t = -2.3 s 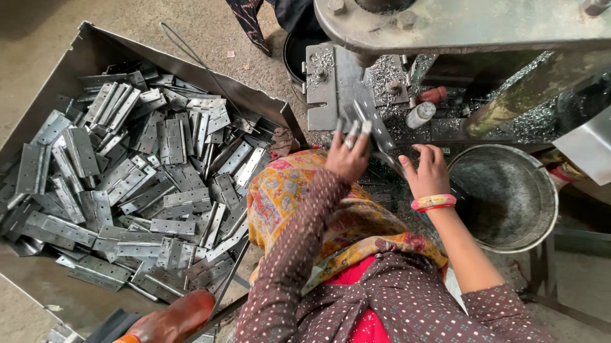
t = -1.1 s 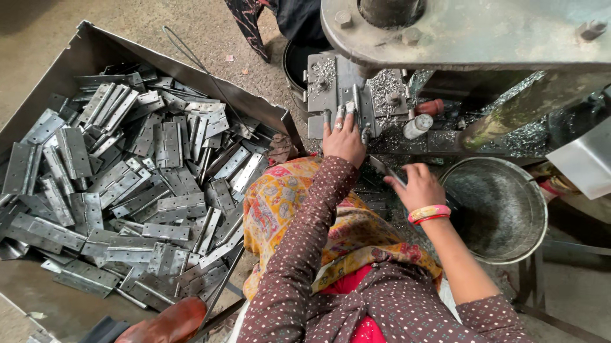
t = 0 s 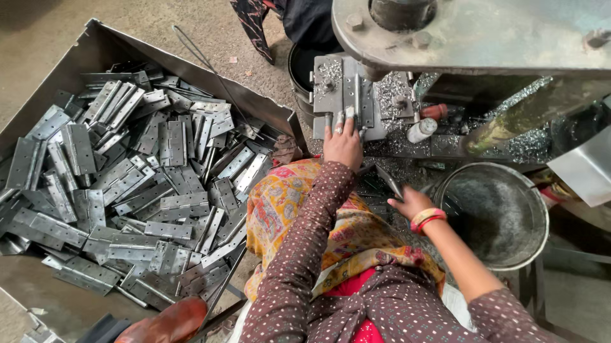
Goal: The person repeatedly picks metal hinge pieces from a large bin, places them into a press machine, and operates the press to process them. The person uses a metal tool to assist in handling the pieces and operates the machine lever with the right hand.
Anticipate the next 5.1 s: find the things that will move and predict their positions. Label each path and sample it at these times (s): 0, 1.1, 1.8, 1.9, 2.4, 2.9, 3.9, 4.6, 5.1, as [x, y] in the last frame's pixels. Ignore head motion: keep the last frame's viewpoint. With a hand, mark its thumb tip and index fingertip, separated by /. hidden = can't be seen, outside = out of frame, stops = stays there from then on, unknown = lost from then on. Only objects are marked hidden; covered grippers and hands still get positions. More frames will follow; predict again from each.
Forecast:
steel butt hinge: [357, 96] [350, 64] [357, 71] [357, 71] [357, 71] [357, 71] [357, 71] hidden hidden
steel butt hinge: [184, 205] [184, 205] [184, 205] [183, 202] [189, 212] [328, 126] [360, 111] [355, 104] [358, 101]
metal press lever handle: [391, 184] [392, 178] [404, 168] [402, 167] [402, 169] [397, 174] [396, 185] stops
left hand: [358, 134]/[354, 130] [355, 113]/[357, 108] [212, 194]/[195, 191] [210, 192]/[201, 187] [183, 228]/[162, 231] [321, 154]/[316, 134] [357, 147]/[358, 136] [358, 138]/[355, 131] [355, 140]/[356, 131]
right hand: [389, 197]/[406, 192] [396, 196]/[410, 194] [403, 184]/[423, 182] [402, 185]/[423, 183] [400, 187]/[419, 181] [397, 191]/[414, 186] [396, 201]/[408, 194] [395, 199]/[412, 196] [394, 202]/[407, 200]

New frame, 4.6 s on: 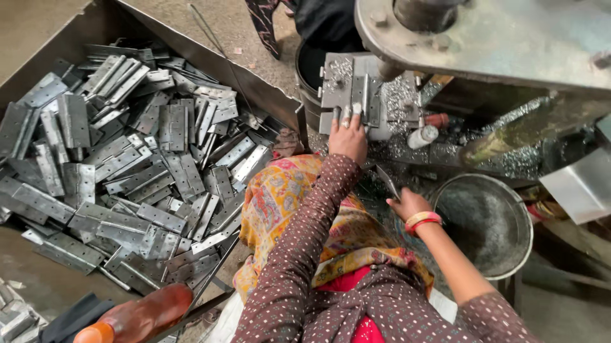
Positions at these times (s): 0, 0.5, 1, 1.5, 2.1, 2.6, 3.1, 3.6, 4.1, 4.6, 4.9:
steel butt hinge: [365, 97] [367, 94] [369, 81] [368, 74] [374, 119] [371, 120] [369, 123] [365, 112] [367, 100] [369, 98] [371, 94]
left hand: [361, 132]/[359, 126] [359, 134]/[360, 125] [367, 120]/[366, 118] [361, 108]/[360, 109] [375, 153]/[372, 146] [384, 125]/[382, 123] [369, 148]/[362, 130] [363, 140]/[361, 127] [366, 129]/[362, 125] [364, 135]/[361, 128] [362, 136]/[361, 127]
right hand: [388, 199]/[405, 197] [386, 201]/[399, 200] [389, 198]/[402, 195] [389, 200]/[403, 203] [406, 172]/[422, 163] [408, 174]/[426, 164] [405, 176]/[418, 168] [385, 200]/[398, 198] [388, 200]/[404, 201] [388, 197]/[404, 193] [387, 202]/[400, 201]

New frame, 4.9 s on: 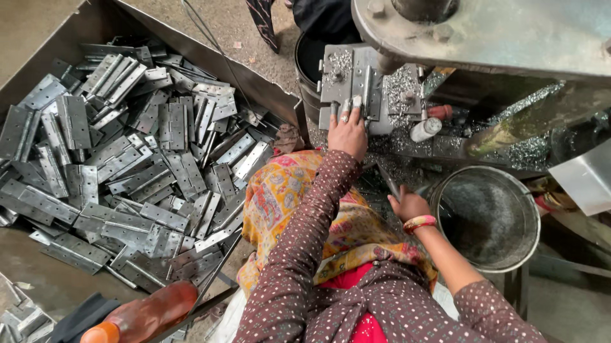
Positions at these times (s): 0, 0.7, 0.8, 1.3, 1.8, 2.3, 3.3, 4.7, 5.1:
steel butt hinge: [368, 91] [366, 78] [366, 78] [366, 61] [366, 68] [366, 68] [366, 68] hidden hidden
steel butt hinge: [188, 173] [188, 173] [188, 173] [188, 173] [173, 169] [210, 153] [370, 107] [363, 85] [364, 75]
metal press lever handle: [390, 182] [387, 179] [389, 175] [392, 179] [398, 172] [398, 172] [388, 178] [386, 186] [392, 177]
left hand: [360, 133]/[358, 124] [363, 122]/[361, 119] [362, 119]/[361, 117] [361, 114]/[358, 116] [190, 181]/[179, 174] [209, 163]/[193, 149] [363, 137]/[359, 124] [365, 123]/[364, 118] [360, 110]/[358, 110]
right hand: [387, 198]/[400, 196] [388, 196]/[401, 193] [390, 192]/[406, 189] [390, 197]/[406, 194] [395, 188]/[414, 188] [395, 188]/[411, 185] [389, 195]/[404, 194] [387, 200]/[401, 199] [392, 194]/[408, 193]

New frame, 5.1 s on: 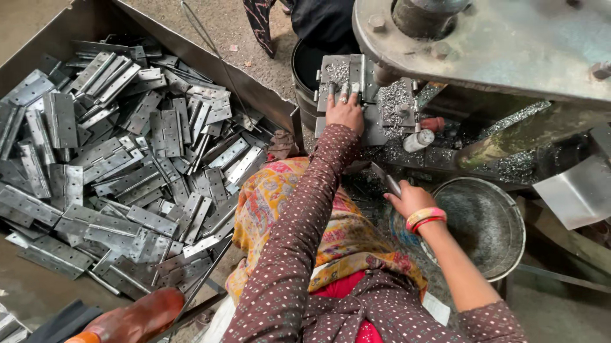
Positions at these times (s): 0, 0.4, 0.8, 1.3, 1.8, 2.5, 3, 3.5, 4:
steel butt hinge: [363, 78] [362, 77] [375, 149] [351, 113] [367, 113] [363, 98] [367, 91] [365, 83] [360, 69]
left hand: [358, 113]/[355, 113] [355, 112]/[355, 112] [371, 166]/[370, 155] [360, 138]/[363, 120] [366, 140]/[361, 131] [359, 124]/[355, 120] [363, 130]/[361, 129] [360, 125]/[360, 119] [362, 118]/[359, 121]
right hand: [388, 197]/[404, 196] [389, 193]/[403, 193] [404, 178]/[420, 167] [405, 175]/[420, 166] [397, 179]/[412, 171] [385, 199]/[399, 192] [388, 198]/[404, 191] [386, 199]/[402, 194] [390, 200]/[403, 196]

